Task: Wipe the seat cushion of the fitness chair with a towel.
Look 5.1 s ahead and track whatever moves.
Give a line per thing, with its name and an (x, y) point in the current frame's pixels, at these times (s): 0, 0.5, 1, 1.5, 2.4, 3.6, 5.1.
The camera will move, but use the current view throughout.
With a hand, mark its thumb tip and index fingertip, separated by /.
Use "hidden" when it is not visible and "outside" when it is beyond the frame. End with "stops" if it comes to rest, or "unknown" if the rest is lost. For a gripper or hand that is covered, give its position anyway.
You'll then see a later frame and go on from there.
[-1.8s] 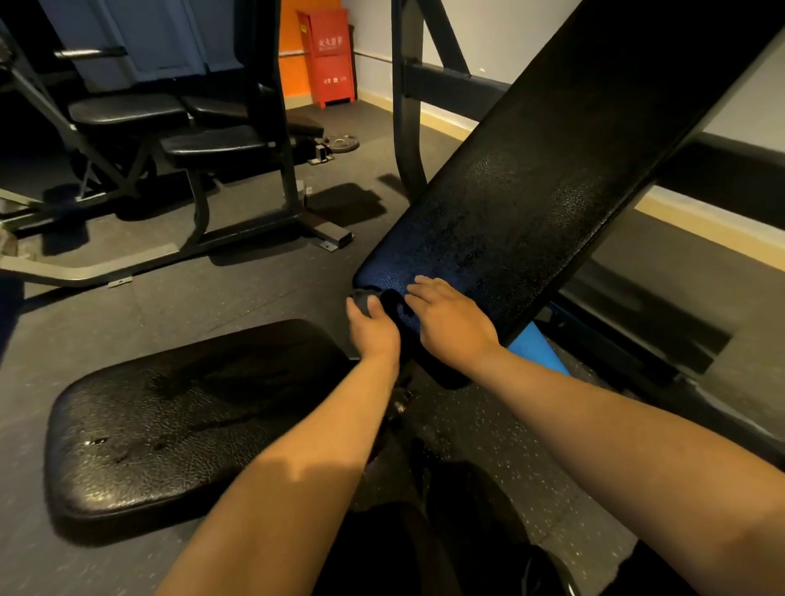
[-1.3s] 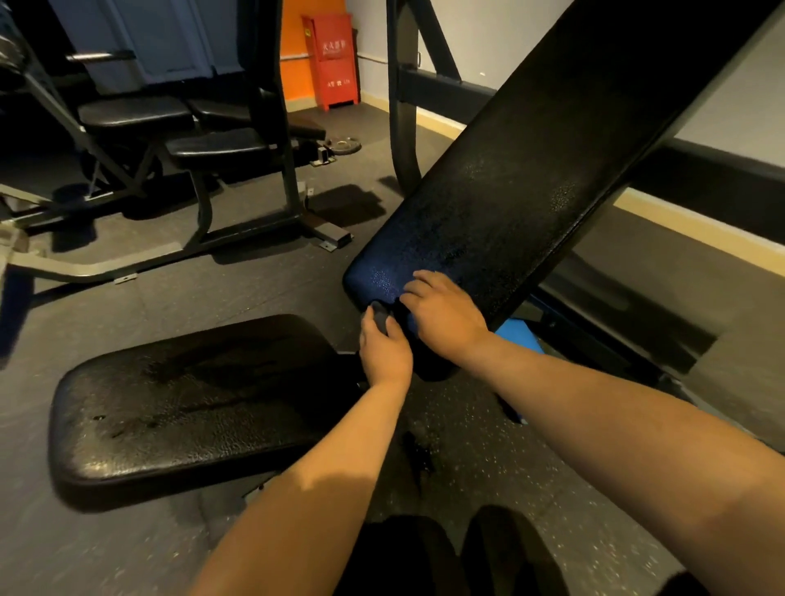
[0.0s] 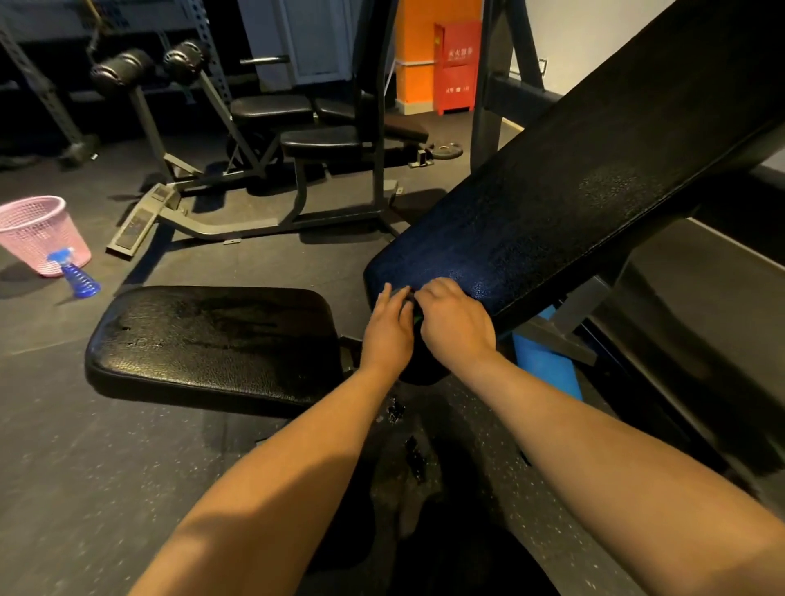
green and dark gray towel: (415, 305) (365, 332) (250, 378) (178, 377) (138, 378) (192, 379) (169, 335)
left hand: (406, 304)/(405, 286) (349, 328)/(356, 319) (189, 405)/(185, 371) (147, 386)/(85, 357) (119, 404)/(78, 360) (152, 386)/(97, 379) (163, 364)/(76, 363)
right hand: (428, 310)/(422, 293) (354, 333)/(350, 316) (245, 369)/(237, 356) (189, 375)/(171, 359) (162, 369)/(146, 353) (198, 409)/(178, 360) (167, 351)/(155, 317)

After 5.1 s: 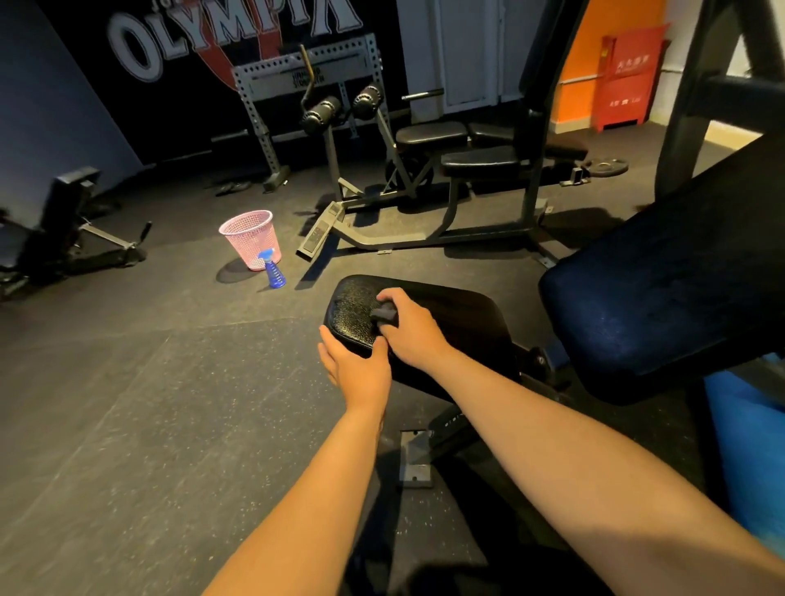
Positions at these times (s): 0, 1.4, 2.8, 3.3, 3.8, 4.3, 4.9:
green and dark gray towel: (385, 313) (330, 278) (381, 278) (344, 271) (388, 275) (456, 295) (441, 291)
left hand: (380, 336)/(322, 325) (347, 324)/(315, 312) (345, 302)/(326, 287) (352, 294)/(343, 283) (356, 288)/(351, 267) (424, 308)/(413, 284) (437, 315)/(425, 291)
right hand: (383, 326)/(377, 298) (336, 283)/(319, 275) (390, 284)/(373, 276) (351, 272)/(336, 270) (391, 282)/(376, 270) (468, 312)/(452, 292) (454, 307)/(438, 284)

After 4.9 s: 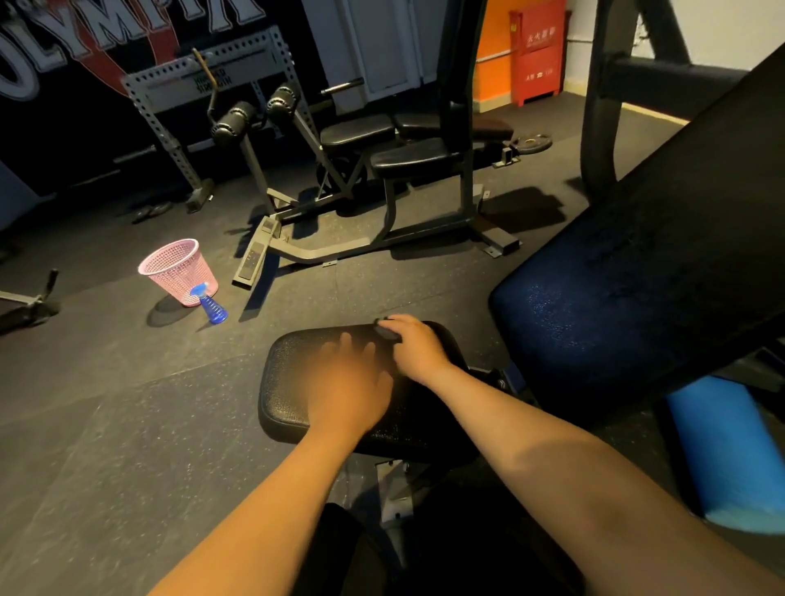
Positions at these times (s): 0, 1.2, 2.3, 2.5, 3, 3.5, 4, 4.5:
green and dark gray towel: (388, 332) (471, 397) (453, 396) (378, 348) (265, 341) (326, 323) (396, 321) (460, 362)
left hand: (386, 369)/(370, 339) (441, 390)/(435, 366) (425, 410)/(424, 384) (339, 375)/(323, 346) (288, 365)/(260, 359) (311, 337)/(296, 330) (375, 317)/(365, 314) (385, 317)/(374, 312)
right hand: (404, 348)/(383, 323) (474, 396)/(468, 376) (449, 387)/(461, 362) (378, 344)/(376, 323) (270, 341)/(258, 339) (330, 322)/(318, 325) (401, 319)/(390, 326) (468, 342)/(455, 342)

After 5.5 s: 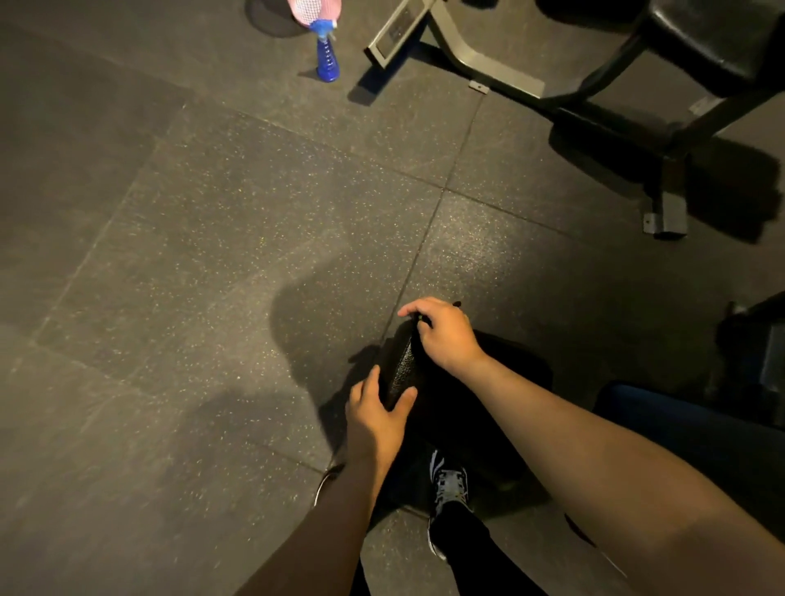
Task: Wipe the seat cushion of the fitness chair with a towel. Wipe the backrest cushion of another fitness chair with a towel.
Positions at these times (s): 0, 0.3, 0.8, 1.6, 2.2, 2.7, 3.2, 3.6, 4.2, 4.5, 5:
green and dark gray towel: (424, 320) (380, 375) (365, 397) (155, 386) hidden hidden outside outside outside outside outside
left hand: (412, 391)/(375, 369) (393, 410)/(387, 392) (372, 429)/(368, 403) (104, 394)/(135, 379) unknown
right hand: (424, 325)/(400, 315) (373, 399)/(353, 402) (368, 397)/(359, 392) (182, 344)/(169, 331) unknown

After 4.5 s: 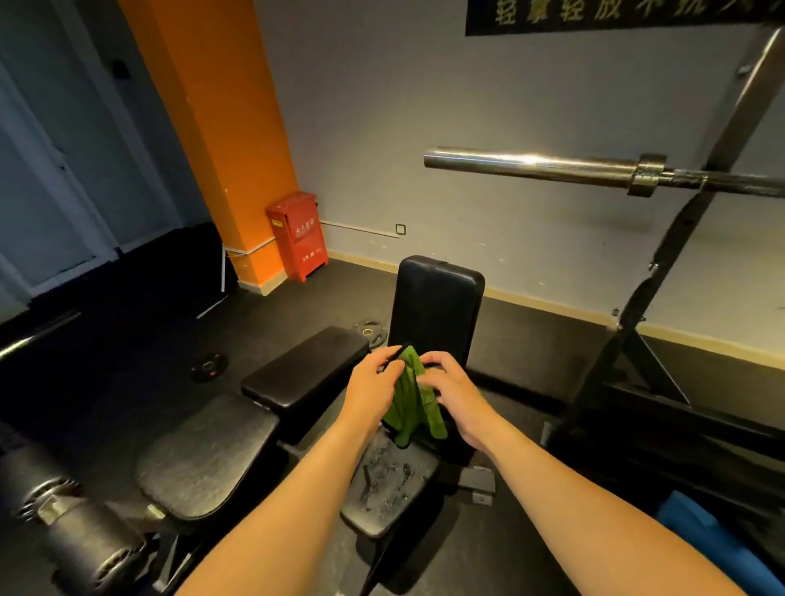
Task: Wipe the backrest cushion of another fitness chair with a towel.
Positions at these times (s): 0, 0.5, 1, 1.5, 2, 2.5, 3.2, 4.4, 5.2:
green and dark gray towel: (413, 396) (432, 297) (450, 274) (433, 268) (432, 258) (467, 270) (468, 274) (447, 266) (463, 298)
left hand: (399, 360)/(406, 348) (415, 299)/(418, 282) (417, 275)/(418, 255) (411, 266)/(415, 256) (408, 265)/(412, 258) (401, 269)/(414, 255) (405, 266)/(414, 252) (415, 270)/(420, 259) (430, 276)/(445, 261)
right hand: (417, 373)/(415, 361) (446, 286)/(436, 278) (458, 276)/(465, 264) (445, 267)/(445, 263) (414, 253)/(421, 248) (458, 283)/(466, 263) (472, 277)/(477, 268) (437, 263)/(437, 250) (476, 293)/(466, 290)

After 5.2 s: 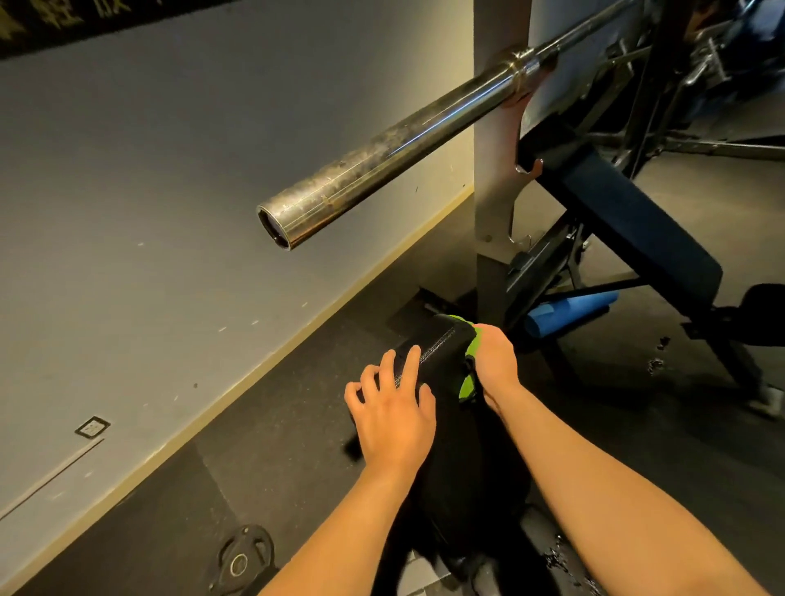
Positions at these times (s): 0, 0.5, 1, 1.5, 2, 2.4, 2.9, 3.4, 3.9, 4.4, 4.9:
green and dark gray towel: (470, 354) (403, 355) (385, 384) (353, 403) (351, 450) (398, 372) (446, 350) (439, 359) (482, 339) (396, 392) (372, 408)
left hand: (424, 383)/(409, 346) (420, 394)/(401, 358) (398, 413)/(364, 387) (393, 430)/(344, 395) (380, 480)/(346, 441) (381, 443)/(346, 408) (399, 430)/(383, 397) (399, 429)/(386, 397) (398, 429)/(381, 398) (395, 435)/(363, 405) (392, 459)/(358, 425)
right hand: (474, 333)/(458, 344) (408, 350)/(392, 342) (379, 384)/(363, 389) (370, 408)/(342, 403) (365, 460)/(337, 456) (422, 385)/(408, 369) (451, 366)/(443, 342) (429, 388)/(420, 362) (481, 349)/(484, 323) (411, 408)/(389, 387) (389, 433)/(365, 419)

